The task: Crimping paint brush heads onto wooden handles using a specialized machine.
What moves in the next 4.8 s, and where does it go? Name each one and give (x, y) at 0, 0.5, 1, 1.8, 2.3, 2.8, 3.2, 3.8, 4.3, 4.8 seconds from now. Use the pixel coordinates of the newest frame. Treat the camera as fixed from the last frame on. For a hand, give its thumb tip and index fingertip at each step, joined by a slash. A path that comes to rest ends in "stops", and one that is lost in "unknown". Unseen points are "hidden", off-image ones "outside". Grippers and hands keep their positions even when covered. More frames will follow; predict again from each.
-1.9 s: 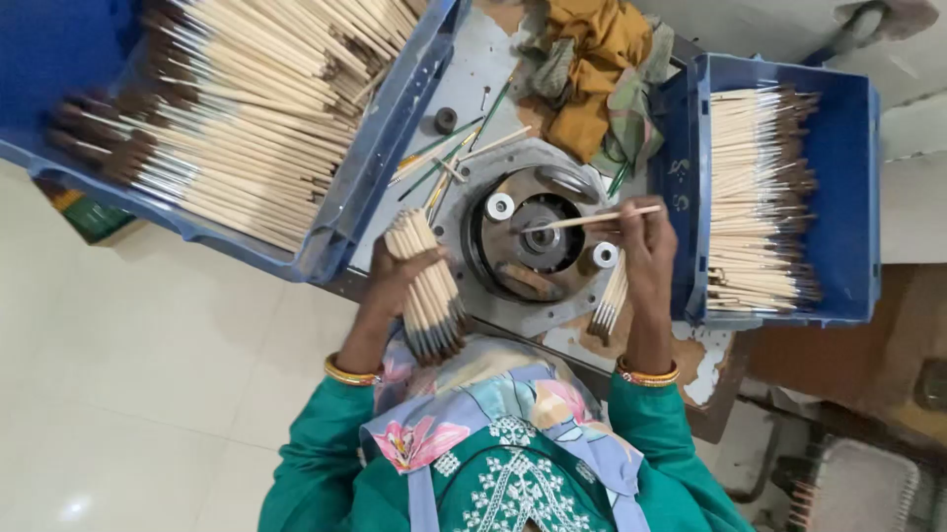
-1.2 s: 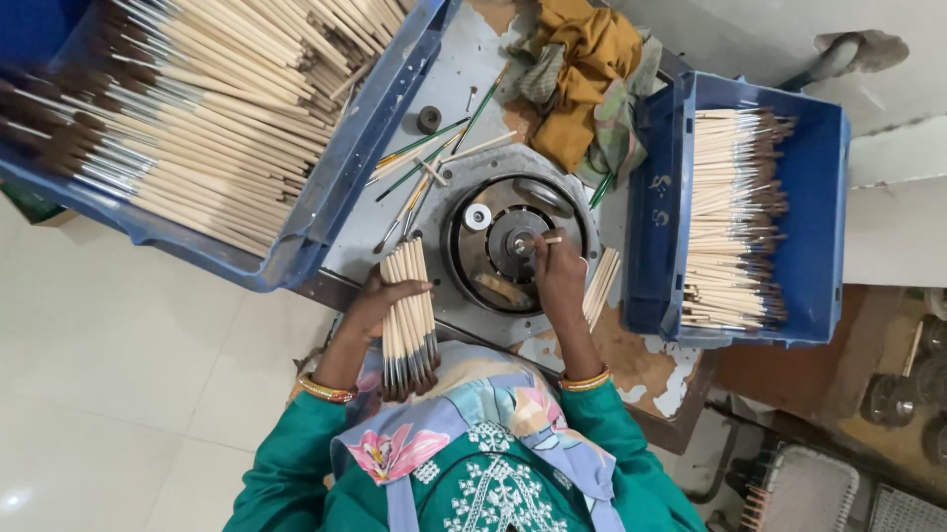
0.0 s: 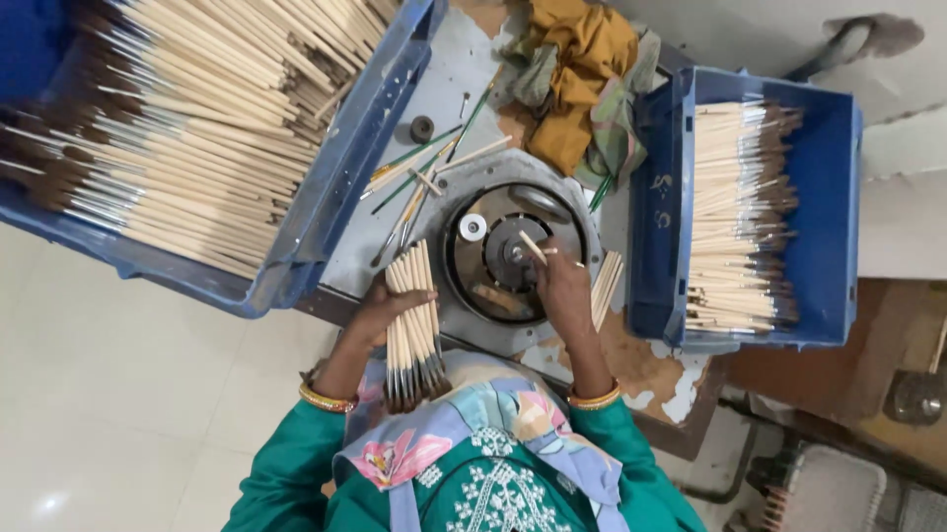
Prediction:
large bundle of wooden paint brushes: (413, 324) (424, 327) (418, 319) (443, 324) (427, 325) (441, 322) (433, 329) (431, 329) (431, 324) (432, 321)
small bunch of wooden paint brushes: (539, 254) (564, 264) (539, 254) (516, 299) (539, 253) (509, 291) (540, 259) (556, 262) (540, 254) (534, 251)
left hand: (431, 297)/(424, 279) (455, 309)/(434, 266) (437, 286)/(432, 271) (476, 323)/(465, 273) (449, 300)/(443, 279) (466, 315)/(462, 271) (453, 304)/(448, 282) (458, 307)/(453, 277) (443, 280)/(441, 268) (449, 302)/(442, 285)
right hand: (534, 251)/(540, 245) (543, 252)/(536, 248) (541, 265)/(544, 243) (510, 314)/(515, 300) (539, 268)/(545, 243) (528, 290)/(528, 259) (549, 267)/(549, 250) (545, 267)/(538, 237) (546, 256)/(547, 241) (537, 258)/(541, 244)

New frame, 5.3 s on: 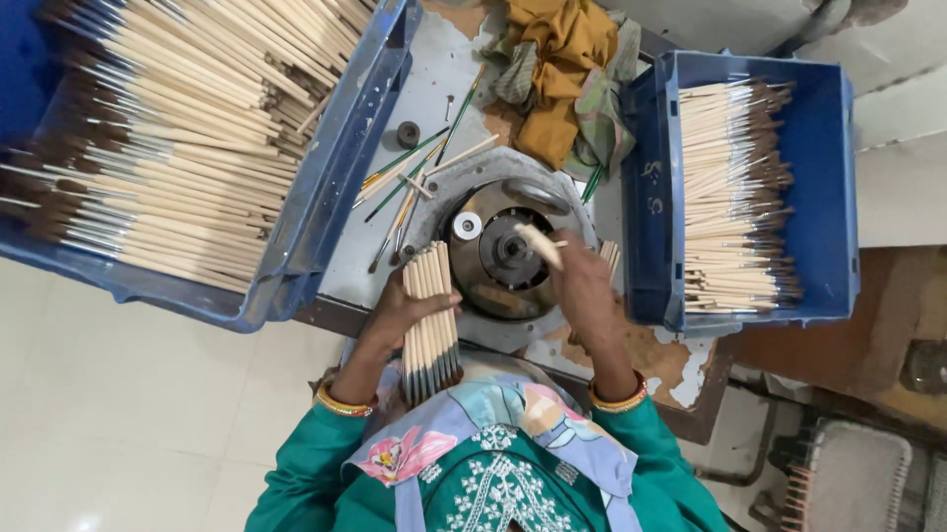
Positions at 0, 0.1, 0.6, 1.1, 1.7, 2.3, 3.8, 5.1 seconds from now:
small bunch of wooden paint brushes: (546, 251) (530, 257) (524, 249) (547, 249) (523, 249) (531, 258) (522, 251) (523, 252)
right hand: (557, 255)/(556, 247) (541, 262)/(542, 232) (528, 257)/(533, 243) (551, 250)/(561, 241) (526, 252)/(531, 243) (538, 262)/(539, 242) (523, 251)/(533, 240) (525, 260)/(530, 244)

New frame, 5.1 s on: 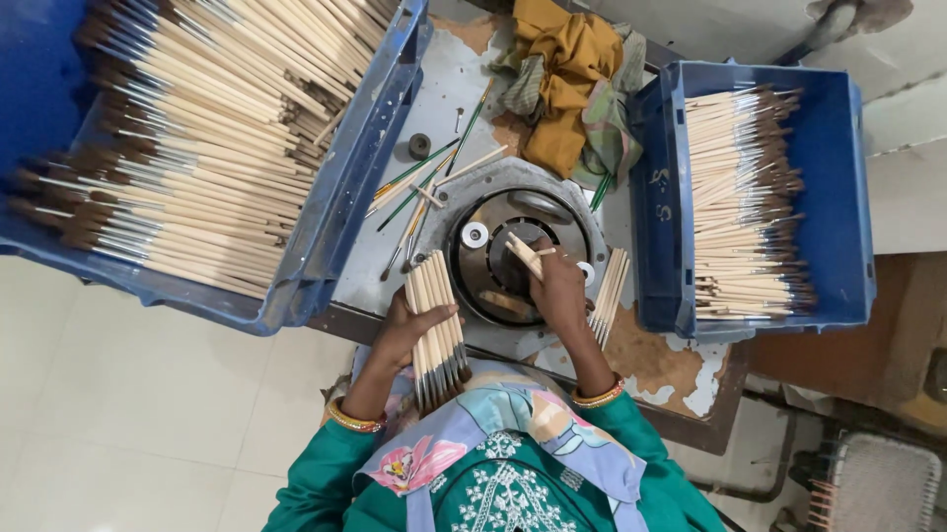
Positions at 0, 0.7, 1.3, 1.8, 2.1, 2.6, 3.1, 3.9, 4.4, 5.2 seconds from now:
small bunch of wooden paint brushes: (531, 260) (535, 261) (521, 293) (538, 257) (529, 260) (531, 290) (533, 256) (540, 262) (528, 255) (727, 281)
left hand: (452, 308)/(445, 293) (454, 296)/(451, 288) (471, 317)/(463, 288) (456, 291)/(451, 281) (454, 306)/(449, 293) (477, 317)/(469, 283) (449, 290)/(448, 283) (470, 298)/(468, 292) (452, 296)/(448, 282) (445, 307)/(439, 285)
right hand: (533, 268)/(538, 252) (541, 275)/(541, 256) (524, 290)/(526, 267) (542, 275)/(543, 246) (531, 264)/(542, 242) (503, 310)/(511, 290) (532, 263)/(540, 249) (547, 275)/(558, 250) (530, 262)/(539, 243) (698, 293)/(713, 263)

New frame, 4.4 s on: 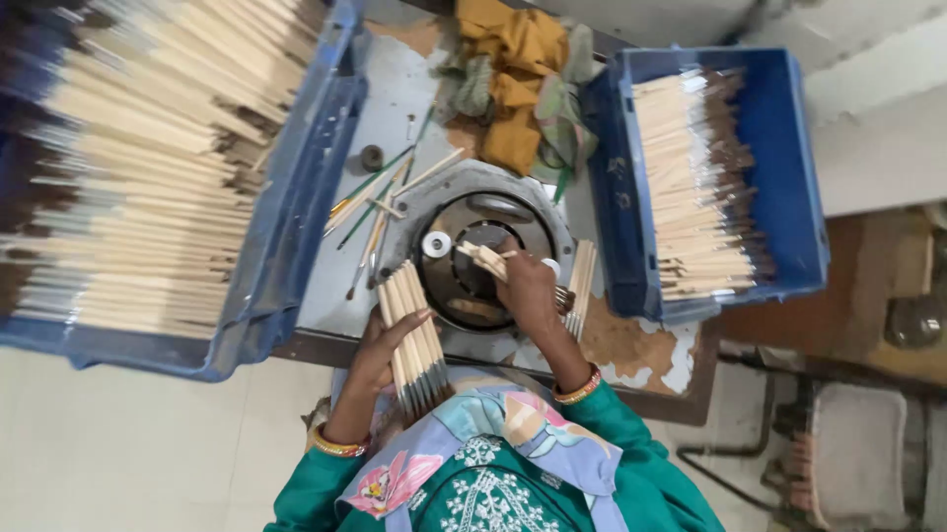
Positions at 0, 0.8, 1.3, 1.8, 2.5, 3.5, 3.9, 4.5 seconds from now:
large bundle of wooden paint brushes: (413, 338) (406, 341) (391, 334) (401, 356) (424, 340) (409, 350) (409, 338) (405, 345)
small bunch of wooden paint brushes: (496, 265) (692, 269) hidden hidden hidden hidden hidden hidden
small bunch of wooden paint brushes: hidden hidden (562, 251) (503, 265) (472, 311) (516, 277) (502, 257) (500, 256)
left hand: (422, 315)/(419, 300) (417, 326)/(411, 303) (413, 313)/(408, 310) (407, 318)/(408, 315) (448, 343)/(443, 301) (435, 344)/(429, 324) (425, 321)/(424, 310) (421, 328)/(417, 313)
right hand: (499, 270)/(505, 251) (666, 283)/(676, 253) (580, 246)/(575, 247) (493, 265)/(497, 260) (476, 328)/(477, 316) (510, 270)/(505, 268) (522, 268)/(515, 251) (503, 261)/(503, 247)

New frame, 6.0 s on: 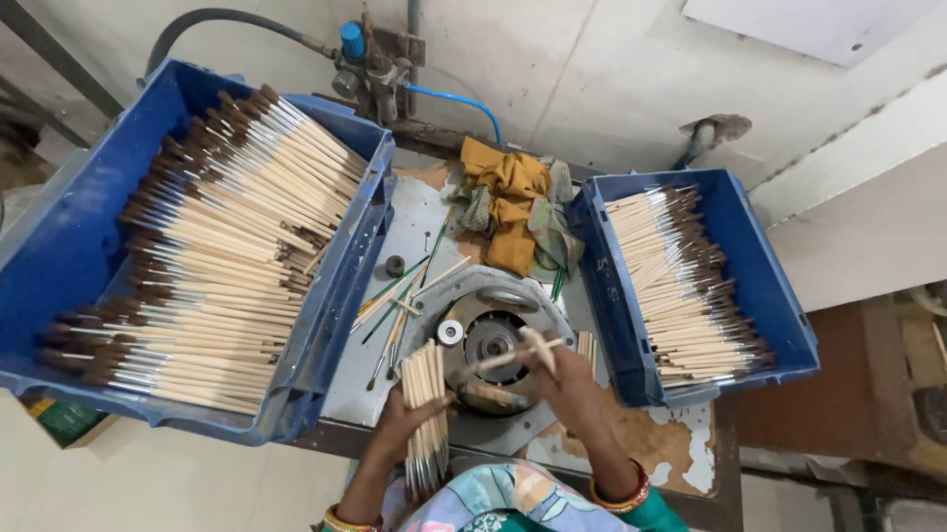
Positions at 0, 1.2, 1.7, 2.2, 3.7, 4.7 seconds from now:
small bunch of wooden paint brushes: (540, 350) (535, 338) (501, 343) (516, 359) (504, 344) (502, 344)
left hand: (451, 409)/(447, 389) (449, 400)/(445, 392) (429, 397)/(429, 393) (458, 414)/(452, 390) (433, 394)/(432, 390) (439, 397)/(436, 391)
right hand: (518, 368)/(511, 354) (525, 357)/(521, 341) (507, 350)/(512, 334) (500, 375)/(506, 363) (518, 356)/(515, 339) (517, 351)/(513, 330)

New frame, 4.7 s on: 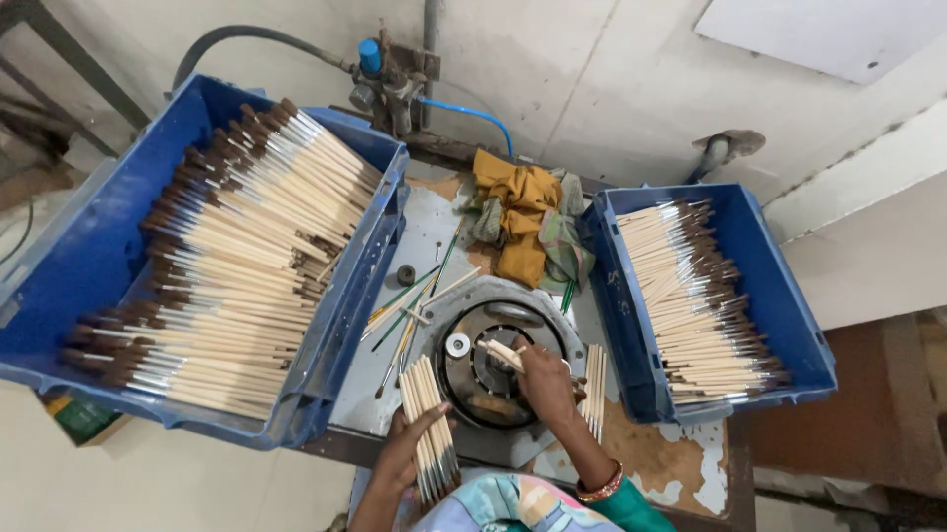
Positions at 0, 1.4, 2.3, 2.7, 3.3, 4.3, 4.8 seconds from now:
small bunch of wooden paint brushes: (507, 356) (504, 357) (507, 350) (505, 356) (510, 363) (546, 351) (503, 357)

